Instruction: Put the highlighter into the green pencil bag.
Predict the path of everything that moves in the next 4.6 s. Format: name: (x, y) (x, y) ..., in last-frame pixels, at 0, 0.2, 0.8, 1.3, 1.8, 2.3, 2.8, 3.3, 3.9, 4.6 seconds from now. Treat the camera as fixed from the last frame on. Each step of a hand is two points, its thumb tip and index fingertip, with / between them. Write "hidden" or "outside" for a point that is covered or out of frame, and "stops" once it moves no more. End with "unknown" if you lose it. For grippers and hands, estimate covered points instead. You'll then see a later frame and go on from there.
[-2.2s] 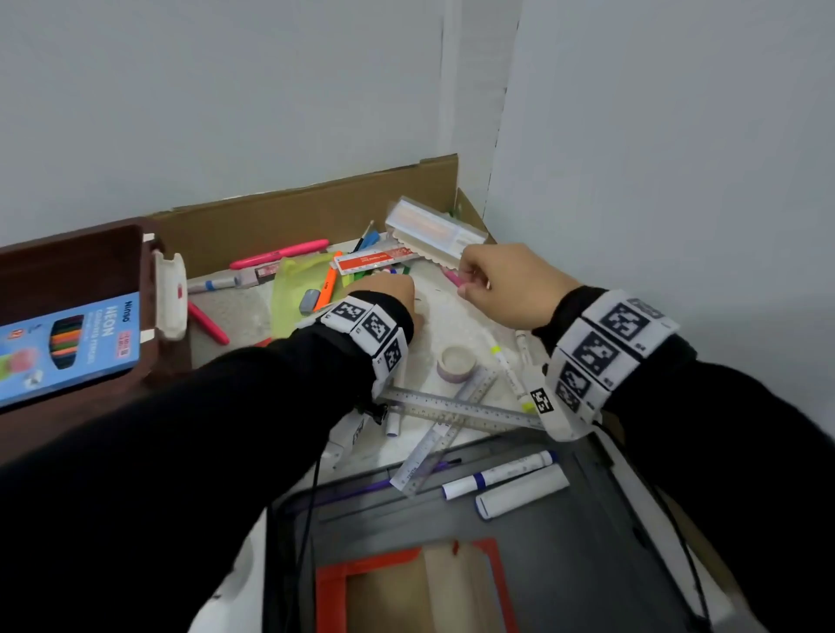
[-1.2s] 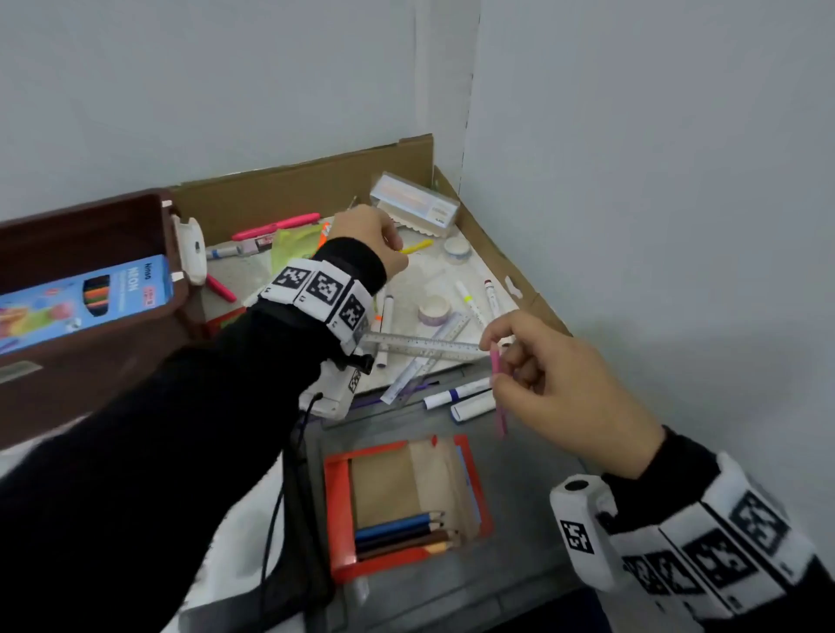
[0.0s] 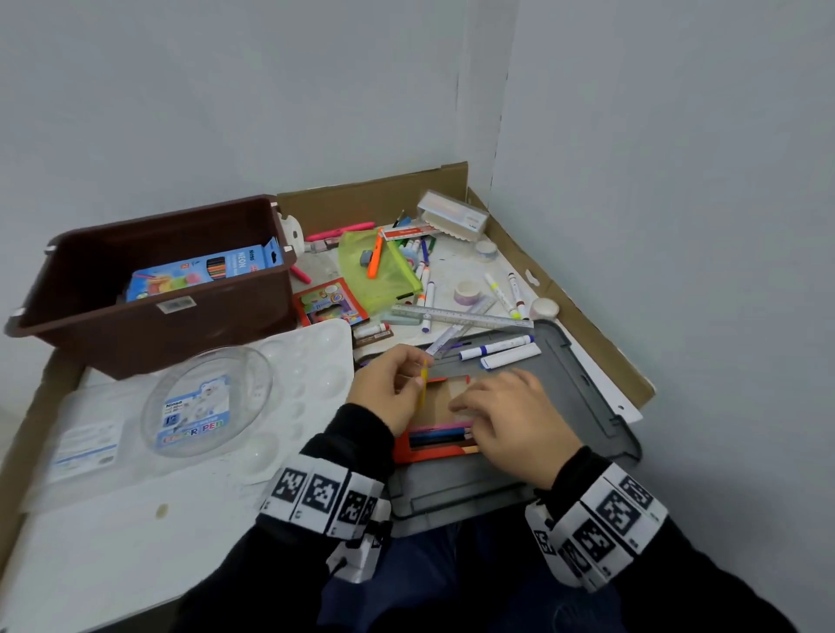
yellow colored pencil: (421, 385) (442, 396) (431, 421) stops
green colored pencil: hidden hidden hidden hidden hidden hidden hidden hidden (429, 284) (427, 410)
blue colored pencil: hidden hidden hidden hidden hidden hidden hidden hidden (381, 299) (378, 386)
left hand: (413, 378)/(432, 367) (430, 398)/(450, 387) (415, 402)/(436, 398) (407, 384)/(431, 385) (419, 238)/(430, 241) (420, 247)/(414, 247) (380, 198)/(381, 195) (373, 225)/(375, 217) (375, 270)/(378, 250) (374, 386)/(378, 375)
right hand: (471, 413)/(441, 401) (482, 417)/(461, 401) (476, 426)/(448, 397) (482, 390)/(456, 373) (469, 250)/(456, 252) (437, 225)/(423, 229) (424, 232)/(415, 232) (417, 239)/(413, 241) (437, 253)/(437, 250) (457, 390)/(428, 392)

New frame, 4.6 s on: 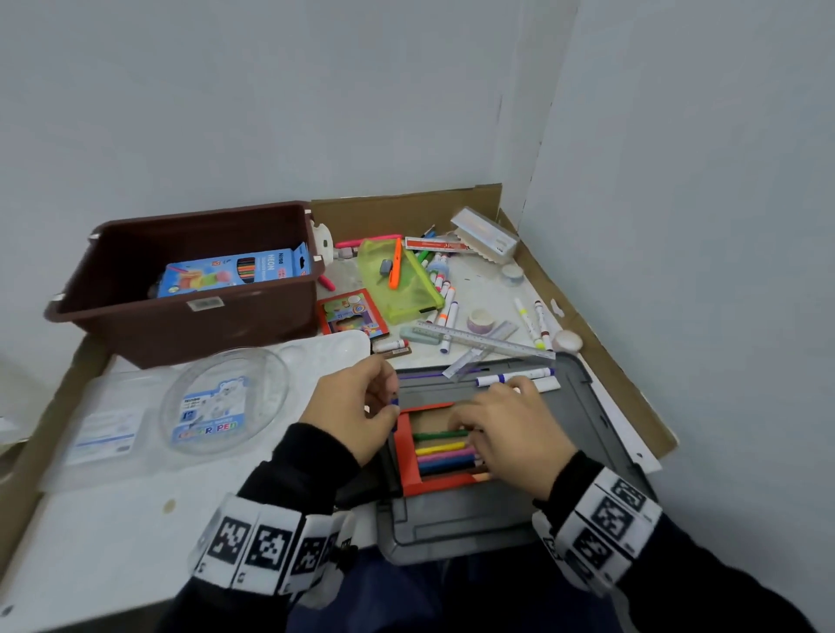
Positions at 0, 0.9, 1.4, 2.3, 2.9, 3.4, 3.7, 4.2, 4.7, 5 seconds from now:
blue colored pencil: (394, 407) (458, 406) (441, 434) stops
clear plastic box with white label: (484, 235) (484, 235) (484, 235) (484, 235) (465, 221) (447, 223) (441, 238) (397, 253) stops
left hand: (391, 407)/(397, 399) (448, 406)/(463, 398) (424, 417)/(438, 411) (431, 358)/(424, 333) (409, 306)/(386, 297) (406, 255)/(403, 212) (409, 266)/(407, 224) (396, 273)/(373, 249) (396, 273)/(363, 248) (399, 274)/(366, 248)
right hand: (472, 419)/(442, 418) (493, 435)/(473, 421) (489, 438)/(471, 418) (489, 325)/(478, 305) (479, 246)/(483, 207) (442, 225)/(439, 205) (456, 246)/(454, 223) (460, 224)/(446, 214) (462, 235)/(454, 237) (458, 246)/(445, 247)

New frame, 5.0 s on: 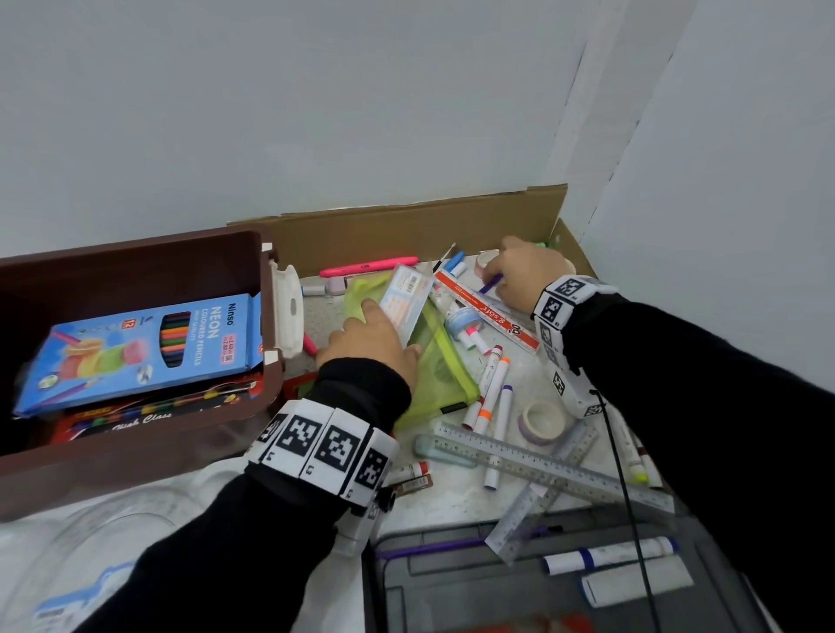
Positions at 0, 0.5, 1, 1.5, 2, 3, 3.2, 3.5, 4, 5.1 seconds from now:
purple colored pencil: (491, 283) (502, 260) (584, 545) outside outside outside stops
red pencil box tray with blue flap: (535, 626) (535, 626) (535, 626) (535, 626) (535, 626) outside outside outside outside (495, 610)
red Stabilo pencil box sleeve: (340, 412) (340, 412) (340, 412) (340, 412) (340, 412) (340, 412) (340, 412) (354, 412) (378, 412) outside
clear plastic box with white label: (403, 301) (418, 299) (403, 333) stops
left hand: (414, 341)/(363, 294) (447, 335)/(394, 262) outside/(438, 602) outside outside outside outside/(395, 608) (388, 472)/(369, 442) (383, 465)/(340, 420) outside
right hand: (501, 280)/(480, 278) (496, 245)/(495, 240) (539, 488)/(529, 479) outside outside outside outside outside outside outside

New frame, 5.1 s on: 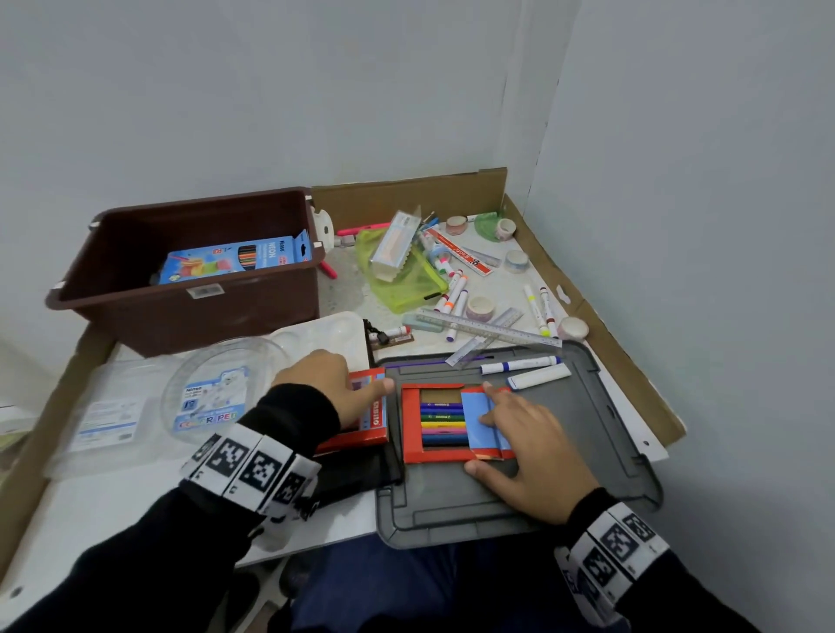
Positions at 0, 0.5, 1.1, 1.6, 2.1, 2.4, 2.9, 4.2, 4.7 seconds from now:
red pencil box tray with blue flap: (455, 423) (456, 423) (461, 429) (470, 433) (460, 446) stops
red Stabilo pencil box sleeve: (360, 410) (359, 414) (362, 437) (368, 436) (371, 440) (372, 441) (373, 441) (371, 434) (376, 439)
left hand: (392, 377)/(339, 398) (371, 455)/(384, 371) (376, 483)/(386, 393) (379, 488)/(398, 397) (379, 488)/(402, 401) (379, 490)/(403, 405) (380, 487)/(403, 403) (383, 477)/(403, 387) (379, 483)/(405, 401)
right hand: (466, 467)/(478, 428) (463, 473)/(481, 429) (464, 477)/(497, 440) (471, 487)/(503, 446) (463, 502)/(489, 453) (461, 500)/(465, 408) (463, 506)/(466, 419) (470, 497)/(465, 414) (466, 492)/(462, 415)

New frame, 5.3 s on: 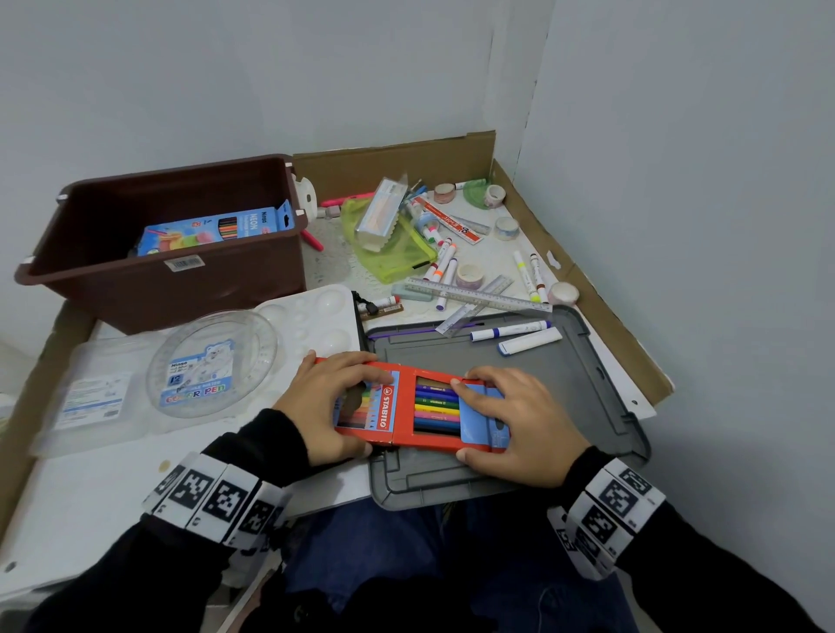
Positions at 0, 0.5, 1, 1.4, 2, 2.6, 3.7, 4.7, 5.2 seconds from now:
left hand: (373, 447)/(392, 376) (378, 453)/(393, 377) (393, 440)/(387, 375) (395, 441)/(390, 378) (394, 445)/(393, 379) (390, 453)/(392, 367) (386, 455)/(392, 369) (395, 447)/(394, 375) (405, 454)/(399, 370)
right hand: (456, 452)/(452, 379) (456, 453)/(450, 379) (446, 455)/(445, 412) (447, 448)/(427, 424) (448, 465)/(433, 422) (449, 462)/(426, 440) (449, 462)/(426, 436) (447, 453)/(426, 431) (431, 454)/(425, 409)

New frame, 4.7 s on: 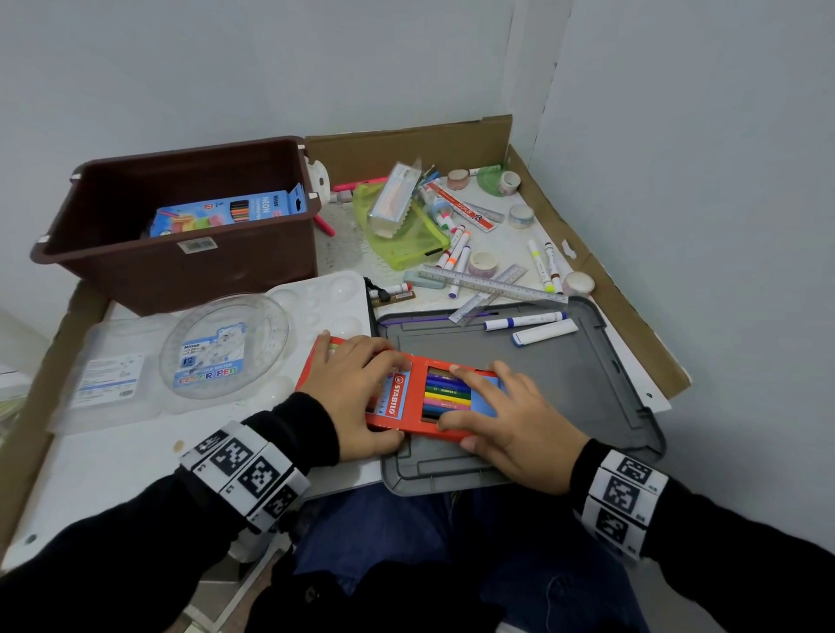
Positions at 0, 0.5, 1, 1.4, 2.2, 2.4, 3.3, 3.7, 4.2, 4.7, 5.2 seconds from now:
red pencil box tray with blue flap: (454, 401) (452, 400) (448, 400) (460, 405) (460, 406) (452, 404) (455, 404) (446, 405) (451, 405) (450, 417) (357, 311)
red Stabilo pencil box sleeve: (378, 392) (387, 396) (391, 393) (395, 399) (401, 399) (399, 399) (401, 398) (401, 401) (406, 402) (404, 412) (300, 319)
left hand: (407, 433)/(406, 362) (417, 440)/(411, 356) (417, 436)/(413, 354) (413, 448)/(417, 353) (410, 440)/(421, 356) (410, 440)/(420, 358) (410, 440)/(418, 360) (410, 443)/(419, 359) (417, 446)/(422, 360) (416, 455)/(423, 367) (323, 376)/(317, 268)
right hand: (459, 440)/(439, 417) (443, 440)/(437, 396) (435, 439)/(434, 391) (459, 445)/(462, 367) (464, 450)/(458, 389) (441, 449)/(441, 371) (447, 446)/(437, 378) (419, 452)/(429, 357) (435, 441)/(438, 353) (434, 425)/(428, 362) (376, 291)/(374, 298)

